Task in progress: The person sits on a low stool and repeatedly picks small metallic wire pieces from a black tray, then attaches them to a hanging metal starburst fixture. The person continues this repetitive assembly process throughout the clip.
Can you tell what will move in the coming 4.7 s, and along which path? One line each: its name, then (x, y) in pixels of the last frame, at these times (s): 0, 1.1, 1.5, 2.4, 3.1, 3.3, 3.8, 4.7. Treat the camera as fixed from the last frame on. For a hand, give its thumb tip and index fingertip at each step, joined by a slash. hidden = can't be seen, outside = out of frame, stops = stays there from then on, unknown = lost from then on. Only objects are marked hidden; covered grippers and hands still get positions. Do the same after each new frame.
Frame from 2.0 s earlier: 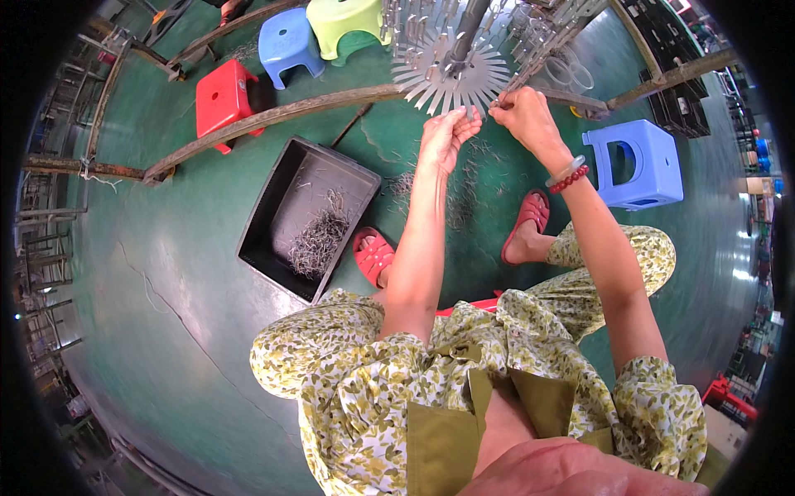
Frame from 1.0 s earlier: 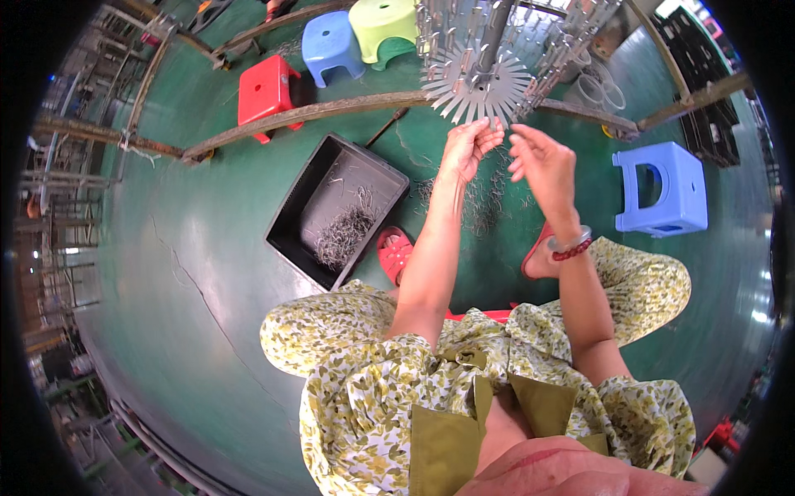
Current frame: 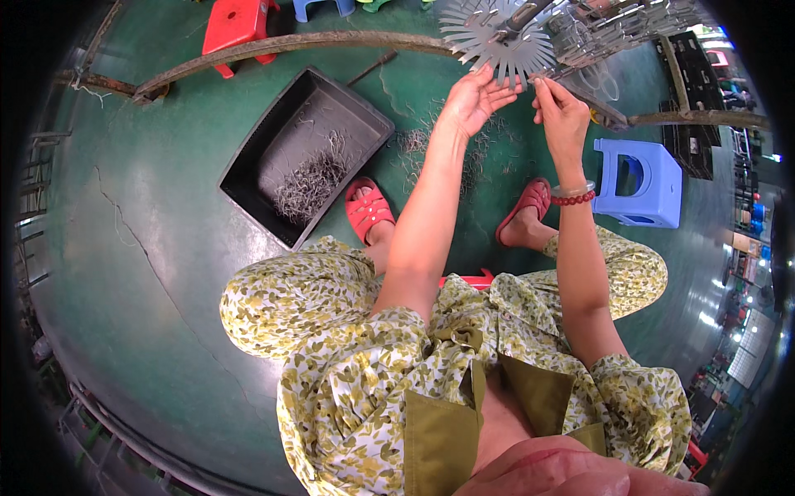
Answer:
chain of metal clips: (594, 52) (598, 79) (600, 89) (612, 78) (604, 83) (610, 78) (596, 47) (606, 53)
small wire hook: hidden hidden hidden (535, 112) (542, 128) (543, 127) (534, 84) (542, 83)
left hand: (486, 67)/(501, 66) (502, 127)/(504, 122) (301, 143)/(297, 145) (526, 121)/(527, 114) (535, 131)/(538, 127) (538, 130)/(542, 126) (498, 76)/(503, 81) (511, 76)/(519, 81)
right hand: (539, 84)/(535, 80) (570, 101)/(566, 95) (569, 103)/(565, 96) (559, 120)/(553, 115) (562, 134)/(560, 124) (556, 132)/(557, 125) (542, 85)/(544, 87) (550, 86)/(554, 84)

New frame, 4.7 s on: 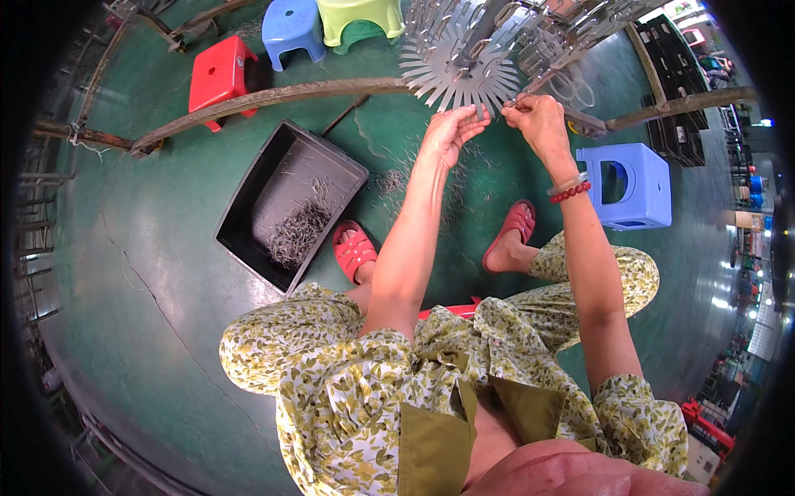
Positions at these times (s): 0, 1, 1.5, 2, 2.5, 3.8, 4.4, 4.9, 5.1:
chain of metal clips: (559, 64) (543, 69) (547, 57) hidden hidden hidden hidden hidden hidden
chain of metal clips: hidden hidden hidden (555, 74) (551, 98) (542, 97) (545, 99) (542, 98) (538, 89)
small wire hook: hidden hidden hidden hidden hidden (388, 153) (505, 151) (497, 146) (498, 135)
left hand: (470, 107)/(480, 110) (465, 112)/(474, 114) (457, 110)/(465, 115) (469, 180)/(468, 177) (276, 176)/(277, 173) (383, 158)/(386, 154) (497, 155)/(500, 150) (489, 150)/(495, 147) (464, 141)/(470, 138)
right hand: (507, 111)/(512, 108) (500, 110)/(502, 108) (472, 97)/(481, 83) (514, 110)/(507, 101) (521, 124)/(510, 118) (511, 137)/(506, 131) (523, 139)/(520, 131) (505, 143)/(507, 143) (505, 128)/(508, 128)

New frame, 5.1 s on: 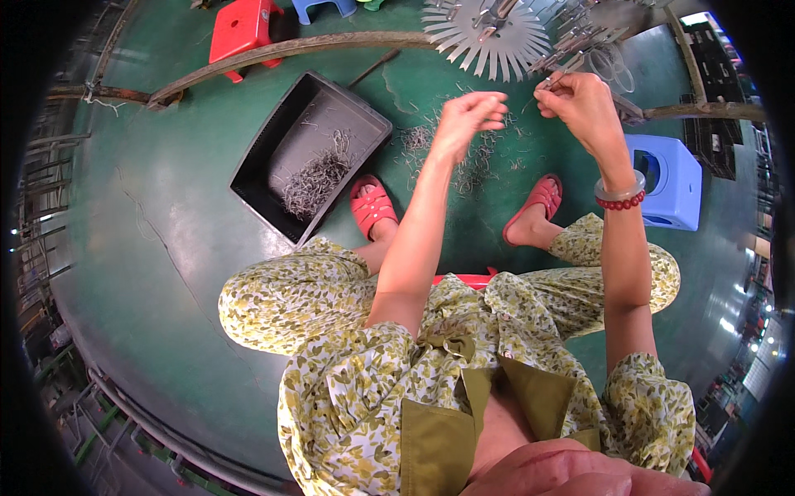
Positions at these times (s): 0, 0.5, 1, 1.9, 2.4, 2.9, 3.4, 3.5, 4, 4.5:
metal starburst rack: (487, 27) (496, 24) (504, 26) (510, 34) (510, 37) (520, 38) (519, 37) (521, 39) (525, 33) (515, 37)
chain of metal clips: (581, 56) (596, 30) (603, 37) (613, 46) (620, 50) (623, 52) (625, 52) (623, 55) (630, 44) hidden
small wire hook: (534, 98) (532, 72) (538, 77) (549, 83) (550, 86) (552, 89) (550, 84) (550, 84) hidden hidden
left hand: (496, 100)/(502, 99) (498, 63)/(508, 70) (510, 68)/(520, 73) (518, 76)/(529, 84) (523, 81)/(535, 86) (527, 84)/(537, 89) (521, 80)/(534, 84) (522, 81)/(532, 86) (518, 81)/(524, 75) (501, 75)/(508, 60)
right hand: (542, 91)/(545, 92) (541, 69)/(549, 71) (548, 75)/(555, 78) (559, 83)/(563, 86) (559, 87)/(564, 89) (561, 89)/(566, 92) (559, 84)/(562, 89) (559, 83)/(562, 88) (527, 95)/(536, 77) (509, 54)/(512, 54)

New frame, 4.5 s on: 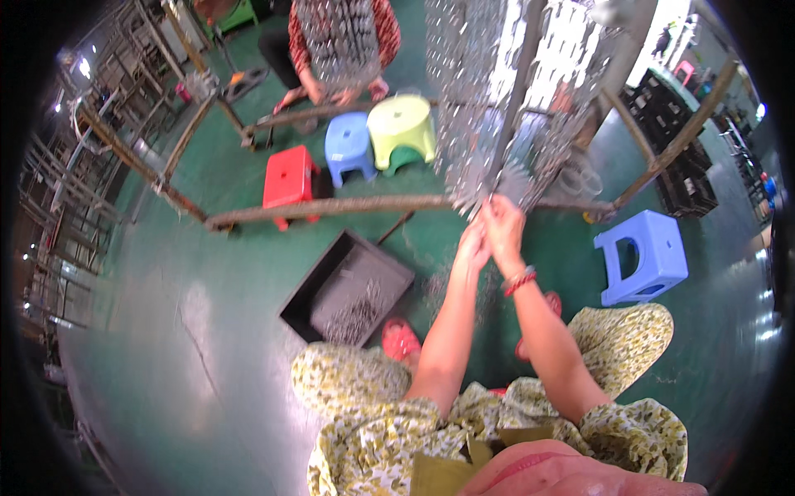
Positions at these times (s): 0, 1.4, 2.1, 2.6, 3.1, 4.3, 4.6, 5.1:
metal starburst rack: (489, 186) (471, 180) (471, 180) (471, 180) (471, 180) (471, 180) (471, 180) (470, 168)
chain of metal clips: hidden (553, 161) (544, 192) (546, 175) (548, 182) (537, 193) (530, 181) (536, 148)
small wire hook: hidden hidden hidden hidden hidden (517, 236) (512, 226) (510, 199)
left hand: (488, 218)/(492, 204) (525, 241)/(525, 243) (313, 307)/(308, 306) (322, 303)/(315, 308) (447, 253)/(447, 248) (515, 241)/(518, 238) (508, 230)/(512, 228) (484, 202)/(493, 202)
right hand: (486, 201)/(489, 200) (537, 196)/(538, 189) (555, 208)/(553, 203) (541, 212)/(542, 205) (533, 215)/(533, 211) (527, 224)/(524, 218) (519, 217)/(516, 209) (516, 195)/(517, 188)

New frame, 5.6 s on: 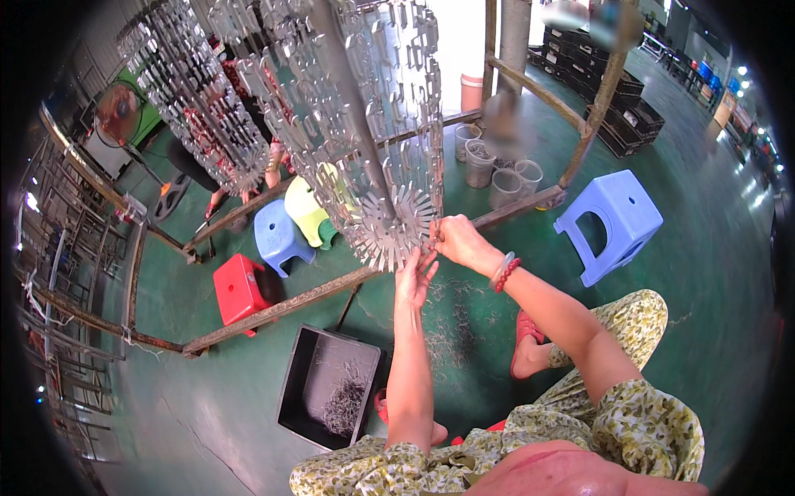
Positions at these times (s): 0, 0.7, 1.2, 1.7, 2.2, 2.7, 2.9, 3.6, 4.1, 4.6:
metal starburst rack: (393, 229) (391, 239) (390, 243) (393, 242) (398, 237) (385, 245) (397, 258) stops
chain of metal clips: (437, 167) (444, 193) (446, 188) (445, 191) (448, 184) hidden hidden hidden hidden hidden
chain of metal clips: hidden hidden hidden hidden hidden (454, 203) (470, 210) (478, 230) (457, 225) (456, 226)
left hand: (416, 250)/(422, 247) (420, 251)/(427, 248) (421, 254)/(429, 251) (420, 257)/(428, 253) (426, 257)/(433, 253) (433, 260)/(444, 255) (454, 316)/(459, 311) (316, 414)/(314, 415) (297, 387)/(297, 394) (443, 288)/(444, 286)
right hand: (436, 243)/(435, 237) (444, 241)/(443, 232) (445, 242)/(442, 235) (444, 243)/(439, 237) (450, 253)/(449, 235) (440, 251)/(435, 248) (464, 250)/(457, 244) (491, 255)/(488, 249) (463, 263)/(464, 257) (460, 266)/(458, 264)

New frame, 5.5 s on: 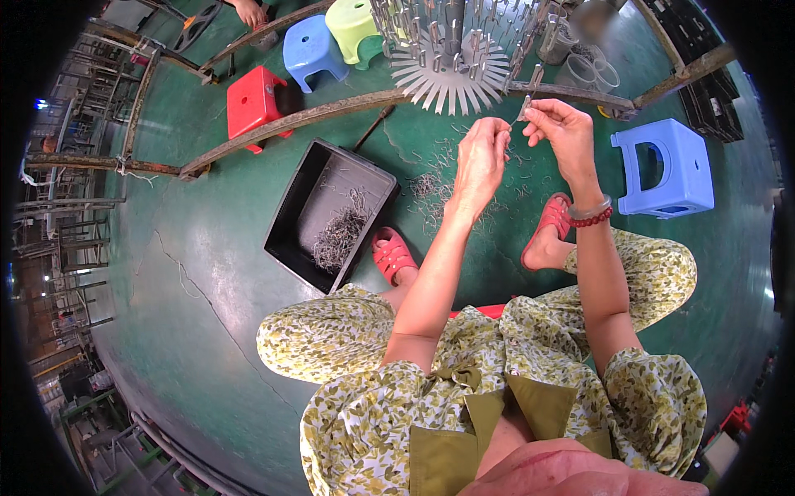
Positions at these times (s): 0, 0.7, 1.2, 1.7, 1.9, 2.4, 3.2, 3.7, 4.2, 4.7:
metal starburst rack: (451, 71) (451, 71) (444, 49) (444, 56) (442, 62) (447, 62) (454, 61) (455, 61) (450, 64) (456, 67)
chain of metal clips: (538, 72) (535, 55) (533, 22) (549, 29) (545, 33) (548, 34) (539, 31) (536, 36) (534, 30) hidden
small wire hook: (512, 124) (510, 107) (496, 85) (505, 89) (508, 92) (504, 93) (497, 93) (496, 90) hidden hidden
left hand: (506, 133)/(505, 131) (482, 125)/(487, 121) (472, 87)/(482, 87) (482, 89)/(492, 92) (484, 90)/(494, 94) (485, 97)/(497, 98) (481, 99)/(489, 100) (480, 98)/(486, 98) (479, 98)/(487, 100) (505, 102)/(510, 104)
right hand: (529, 111)/(526, 106) (516, 101)/(523, 102) (504, 80)/(512, 78) (510, 81)/(516, 81) (513, 85)/(520, 85) (512, 88)/(518, 89) (509, 88)/(514, 87) (507, 89)/(513, 88) (488, 93)/(497, 80) (499, 73)/(500, 74)

